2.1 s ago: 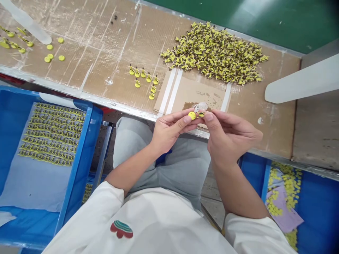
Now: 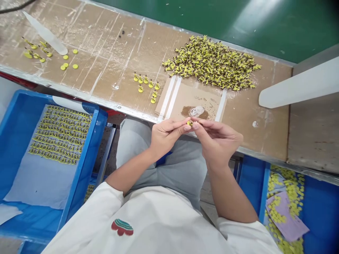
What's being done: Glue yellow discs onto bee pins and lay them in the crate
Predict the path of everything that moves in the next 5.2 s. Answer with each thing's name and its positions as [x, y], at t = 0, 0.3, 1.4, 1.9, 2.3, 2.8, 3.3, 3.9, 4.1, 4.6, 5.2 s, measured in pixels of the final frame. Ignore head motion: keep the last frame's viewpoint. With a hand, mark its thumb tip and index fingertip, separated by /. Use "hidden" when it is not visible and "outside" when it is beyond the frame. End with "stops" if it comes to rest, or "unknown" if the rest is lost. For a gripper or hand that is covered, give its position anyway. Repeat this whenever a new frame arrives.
yellow disc: [189, 123] [190, 132] [189, 151] [167, 160] [135, 155] [79, 156] [46, 181] [80, 168] [80, 167] [81, 167] hidden
yellow and black bee pin: [191, 123] [193, 133] [192, 153] [170, 160] [137, 154] [81, 156] [47, 180] [81, 167] [80, 167] [81, 166] hidden
left hand: [190, 128]/[190, 119] [191, 139]/[192, 129] [186, 160]/[196, 151] [166, 166]/[174, 162] [136, 162]/[133, 155] [80, 164]/[70, 156] [49, 182]/[50, 181] [78, 168]/[79, 167] [78, 168]/[79, 167] [78, 167]/[79, 166] [69, 167]/[70, 167]
right hand: [194, 125]/[199, 122] [196, 134]/[200, 133] [196, 154]/[205, 149] [173, 156]/[178, 151] [139, 152]/[147, 145] [81, 155]/[95, 145] [95, 148]/[103, 140] [131, 136]/[137, 130] [131, 137]/[137, 131] [125, 139]/[134, 132] [143, 109]/[166, 84]

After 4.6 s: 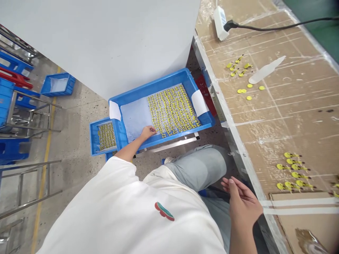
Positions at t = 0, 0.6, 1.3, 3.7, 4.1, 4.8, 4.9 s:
bunch of bee pins with yellow discs: [292, 172] [292, 172] [291, 153] hidden [264, 164] [173, 154] [172, 155]
left hand: [157, 130]/[155, 129] [157, 127]/[156, 127] [216, 141]/[219, 137] unknown
right hand: [231, 180]/[232, 177] [271, 180]/[338, 202] [286, 149]/[294, 151] unknown

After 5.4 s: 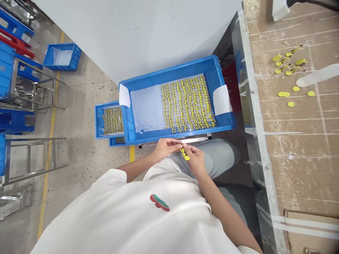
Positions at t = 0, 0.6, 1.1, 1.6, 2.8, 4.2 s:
bunch of bee pins with yellow discs: [185, 154] [194, 155] [197, 156] [195, 156] [193, 155] [197, 156]
bee pin with yellow disc: [182, 146] [167, 130] [166, 130] hidden hidden hidden
bee pin with yellow disc: hidden hidden hidden hidden [190, 144] [167, 131]
left hand: [183, 146]/[182, 143] [168, 132]/[166, 129] [167, 127]/[165, 126] unknown
right hand: [184, 145]/[182, 147] [194, 145]/[191, 149] [198, 146]/[194, 150] [196, 145]/[193, 150] [191, 145]/[192, 141] [196, 146]/[196, 144]

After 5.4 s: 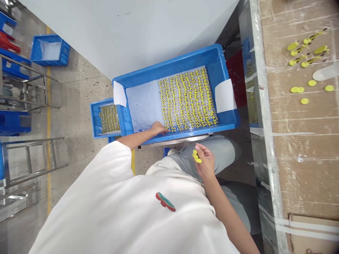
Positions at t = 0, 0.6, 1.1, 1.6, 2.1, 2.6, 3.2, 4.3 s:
bee pin with yellow disc: hidden hidden [187, 143] [169, 130] stops
left hand: [169, 128]/[167, 130] [183, 141]/[183, 136] [187, 146]/[187, 141] [169, 134]/[169, 130] [167, 132]/[169, 132] [166, 133]/[169, 132] [166, 130]/[169, 132] [165, 124]/[164, 123]

